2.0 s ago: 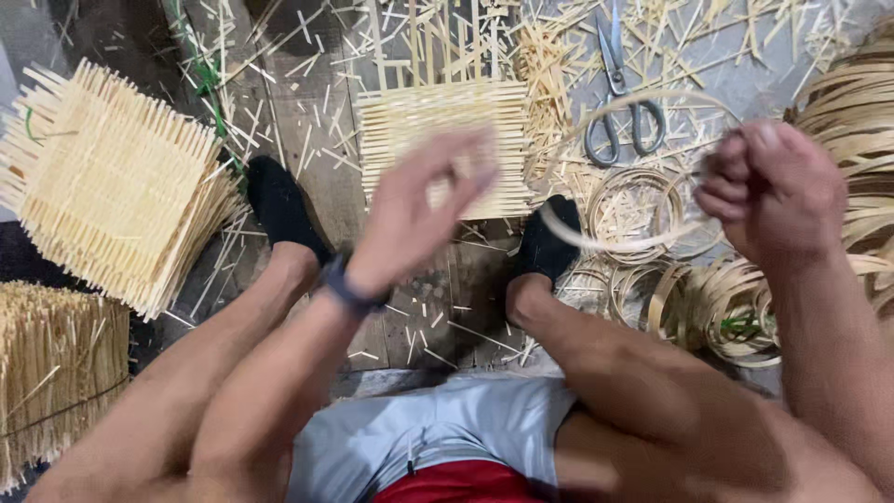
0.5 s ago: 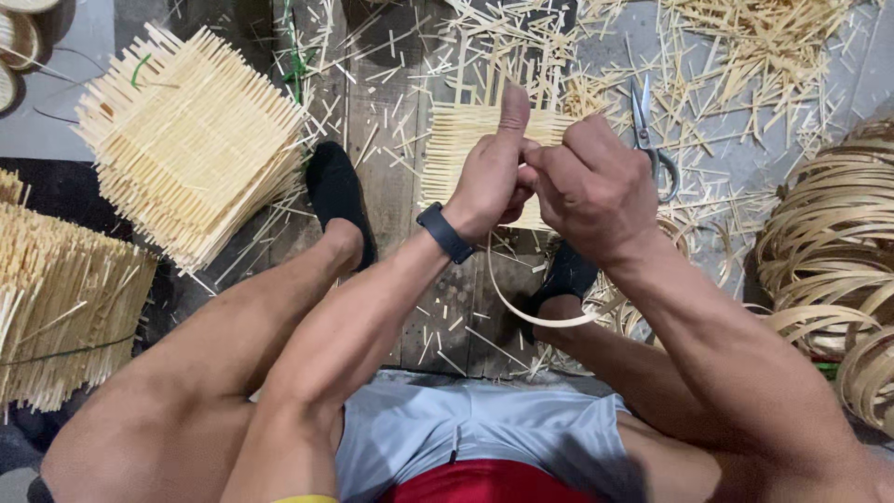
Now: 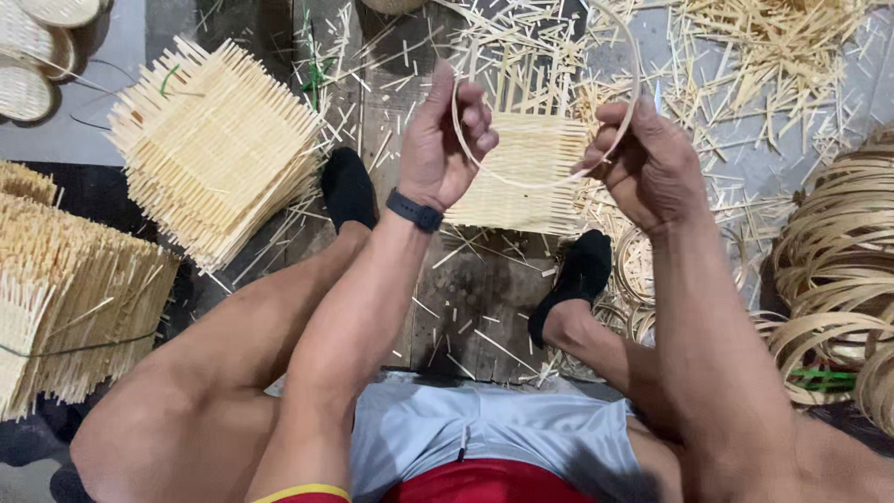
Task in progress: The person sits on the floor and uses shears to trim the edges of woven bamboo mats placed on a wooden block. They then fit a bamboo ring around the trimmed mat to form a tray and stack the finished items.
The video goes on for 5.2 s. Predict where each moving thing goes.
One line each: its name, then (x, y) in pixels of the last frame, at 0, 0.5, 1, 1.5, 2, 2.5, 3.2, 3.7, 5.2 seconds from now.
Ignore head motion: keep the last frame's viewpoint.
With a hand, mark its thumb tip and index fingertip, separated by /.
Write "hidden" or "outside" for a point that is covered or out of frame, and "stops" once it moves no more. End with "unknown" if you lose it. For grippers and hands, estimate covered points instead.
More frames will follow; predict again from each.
thin bamboo ring: (546, 87) (519, 154) (505, 173) (503, 172) (505, 172) (509, 177) (511, 187) (498, 182) (544, 132)
woven bamboo mat: (514, 170) (514, 170) (514, 170) (514, 170) (514, 170) (514, 170) (522, 170) (508, 169) (575, 127)
metal shears: (653, 143) (653, 143) (653, 143) (653, 143) (653, 143) (653, 143) (653, 143) (653, 143) (634, 165)
left hand: (434, 65)/(472, 90) (477, 79)/(460, 105) (455, 159)/(451, 155) (455, 169)/(449, 159) (455, 164)/(450, 156) (466, 157)/(459, 149) (505, 130)/(503, 133) (500, 130)/(488, 140) (521, 184)/(509, 176)
right hand: (652, 89)/(606, 109) (599, 112)/(601, 160) (555, 164)/(561, 158) (552, 163)/(557, 158) (551, 169)/(559, 167) (533, 182)/(552, 164) (512, 148)/(515, 133) (513, 118)/(521, 147) (613, 210)/(638, 197)

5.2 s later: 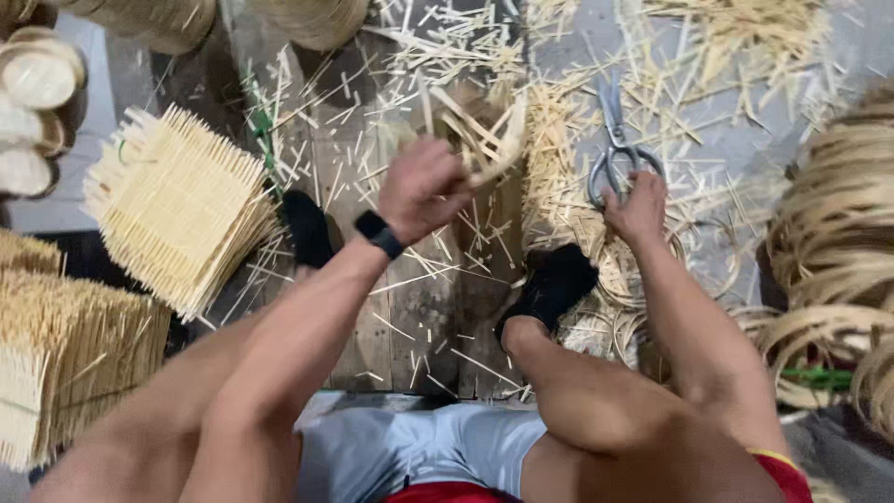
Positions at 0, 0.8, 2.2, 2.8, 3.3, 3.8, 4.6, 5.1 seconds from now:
thin bamboo ring: (482, 137) (465, 195) (463, 191) (469, 190) (472, 191) (464, 204) stops
woven bamboo mat: (482, 137) (460, 165) (459, 156) (465, 157) (468, 157) (460, 167) stops
metal shears: (619, 145) (582, 182) (531, 195) (548, 185) (552, 190) (552, 189) (537, 191) (531, 187)
round wooden block with handle: (478, 133) (470, 192) (468, 192) (473, 191) (473, 192) (467, 204) (459, 197) (464, 202)
left hand: (469, 194)/(453, 188) (490, 212)/(439, 156) (484, 231)/(456, 166) (483, 228)/(468, 168) (495, 216)/(445, 169) (495, 220)/(445, 172) (489, 228)/(458, 160) (484, 220)/(438, 171)
right hand: (606, 197)/(632, 178) (565, 209)/(576, 217) (544, 224)/(569, 192) (556, 207)/(585, 197) (568, 207)/(589, 190) (557, 218)/(591, 195) (561, 207)/(575, 195) (550, 215)/(578, 191)

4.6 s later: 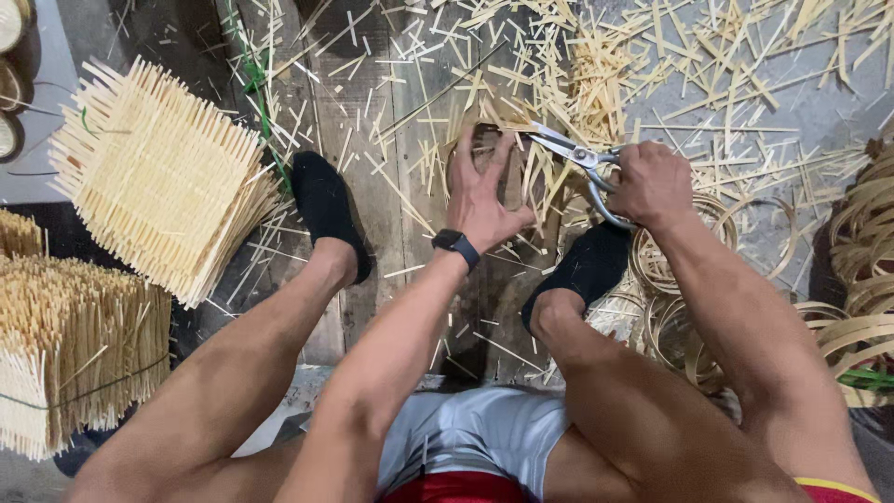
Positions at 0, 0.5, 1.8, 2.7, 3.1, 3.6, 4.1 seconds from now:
thin bamboo ring: (494, 173) (497, 178) (501, 178) (532, 161) (525, 166) (505, 172) (503, 170)
woven bamboo mat: (497, 140) (501, 140) (501, 155) (533, 159) (525, 161) hidden hidden
metal shears: (587, 161) (580, 158) (573, 154) (650, 101) stops
round wooden block with handle: (496, 173) (501, 178) (506, 178) (526, 197) (522, 196) (508, 167) (504, 169)
left hand: (528, 208)/(497, 130) (523, 198)/(472, 139) (522, 229)/(535, 168) (506, 173)/(512, 148) (473, 190)/(487, 149) (466, 184)/(469, 175) (481, 202)/(476, 198)
right hand: (611, 178)/(630, 163) (597, 188)/(635, 160) (592, 183)/(626, 159) (560, 171)/(565, 152) (576, 182)/(577, 159) (554, 196)/(557, 164) (536, 202)/(538, 203)

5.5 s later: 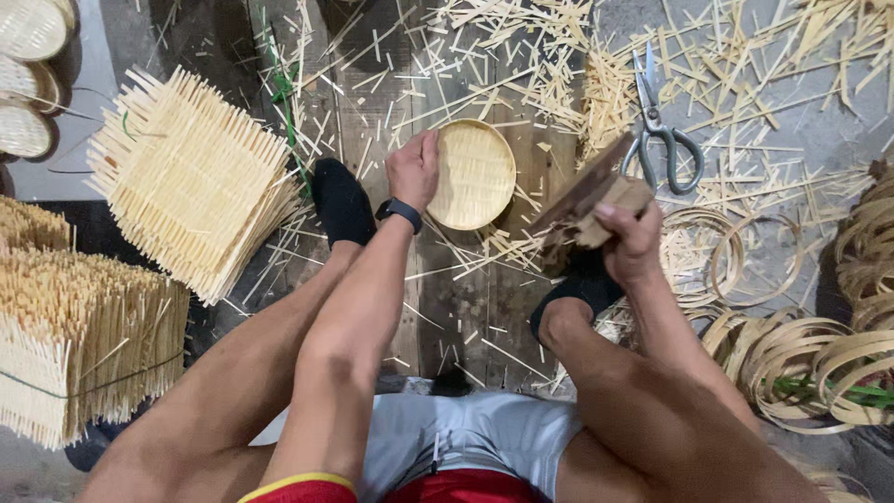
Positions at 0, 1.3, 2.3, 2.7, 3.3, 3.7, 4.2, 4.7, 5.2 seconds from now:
thin bamboo ring: (468, 175) (455, 167) outside outside outside outside outside outside outside
woven bamboo mat: (468, 175) (458, 167) outside outside outside outside outside outside outside
round wooden block with handle: (592, 200) (585, 196) (585, 207) (525, 191) (461, 184) stops
woven bamboo mat: (191, 179) (191, 179) (191, 179) (191, 179) (191, 179) (191, 179) (191, 179) (191, 179) (194, 148)
left hand: (432, 136)/(434, 134) (457, 137)/(443, 114) outside (417, 53)/(423, 54) (385, 78)/(376, 72) outside outside (294, 124)/(211, 36) (206, 165)/(209, 158)
right hand: (603, 213)/(607, 186) (603, 211)/(602, 198) (614, 216)/(605, 204) (572, 208)/(553, 179) (573, 152)/(583, 129) outside outside outside (659, 218)/(659, 208)

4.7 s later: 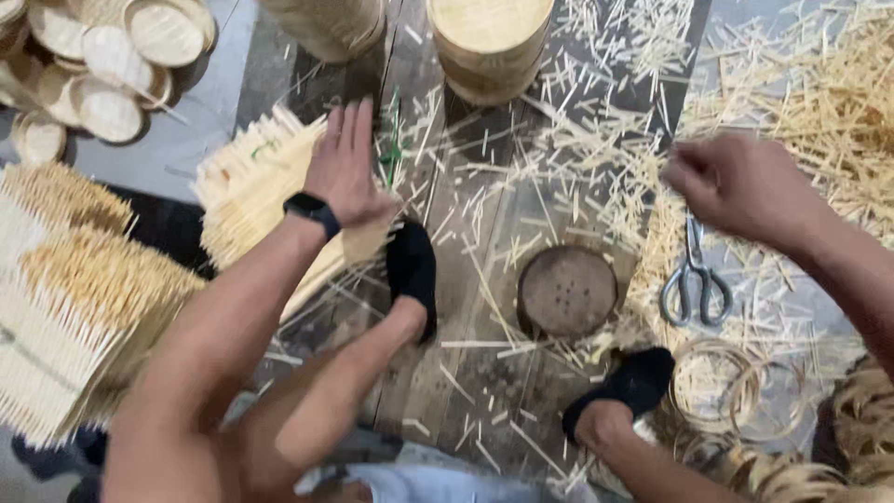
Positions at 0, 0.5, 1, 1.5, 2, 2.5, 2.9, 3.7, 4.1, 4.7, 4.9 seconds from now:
woven bamboo mat: (279, 203) (302, 194) (326, 205) (294, 199) (308, 213) (554, 279) (560, 283) (549, 267) (580, 282) stops
thin bamboo ring: (765, 401) (765, 401) (765, 401) (765, 401) (765, 401) (765, 401) (765, 401) (765, 401) (816, 437) (720, 345) (674, 335)
left hand: (394, 193)/(355, 105) (295, 204)/(297, 198) (306, 174)/(302, 170) (339, 269)/(294, 208) (271, 227)/(273, 189) (503, 322)/(534, 309) (506, 275)/(481, 245) (494, 262)/(481, 235) (528, 241)/(504, 203) (634, 259)/(647, 298) (622, 253)/(583, 289)
right hand: (670, 169)/(683, 175) (693, 362)/(688, 352) (620, 331)/(614, 326) (609, 346)/(603, 345) (609, 341)/(603, 343) (633, 295)/(611, 291) (596, 303)/(601, 290) (646, 305)/(661, 298) (756, 431)/(757, 430) (887, 331)/(837, 383) (798, 311)/(816, 371)

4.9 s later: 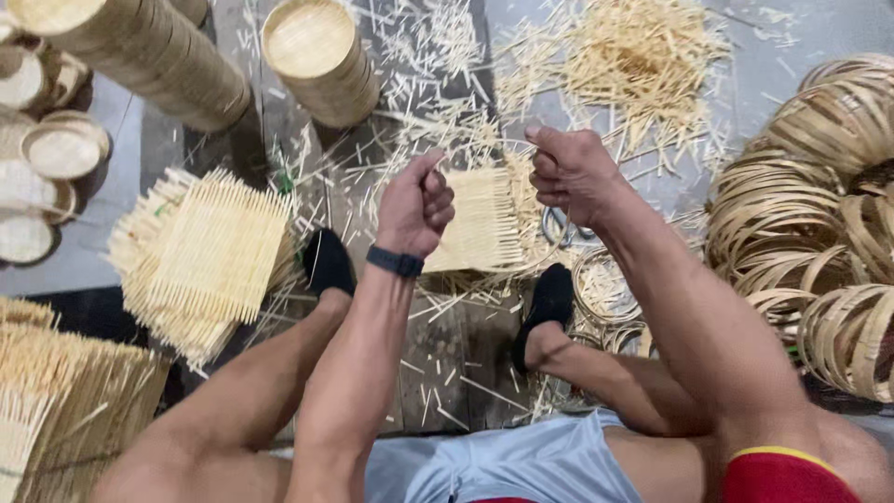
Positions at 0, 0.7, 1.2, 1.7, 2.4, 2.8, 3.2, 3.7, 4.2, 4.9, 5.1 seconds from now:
woven bamboo mat: (472, 219) (472, 219) (472, 219) (472, 219) (472, 219) (472, 219) (472, 219) (472, 219) (472, 219) (472, 219) (451, 208)
thin bamboo ring: (486, 182) (494, 201) (508, 276) (504, 248) (471, 220) (456, 191) (447, 219) (443, 225) (449, 230) (453, 237) (453, 229)
left hand: (435, 147)/(422, 181) (432, 148)/(461, 178) (436, 160)/(450, 221) (434, 165)/(459, 202) (415, 169)/(422, 189) (393, 175)/(398, 194) (397, 216)/(395, 216) (401, 231)/(394, 227) (407, 236)/(399, 228) (409, 232)/(402, 226) (437, 191)/(435, 182)
right hand: (532, 126)/(558, 155) (476, 268)/(466, 260) (462, 225)/(467, 213) (468, 199)/(471, 186) (525, 160)/(514, 195) (515, 172)/(508, 188) (485, 207)/(489, 203) (479, 213)/(483, 206) (487, 214)/(490, 209) (470, 239)/(477, 208) (431, 275)/(422, 219)

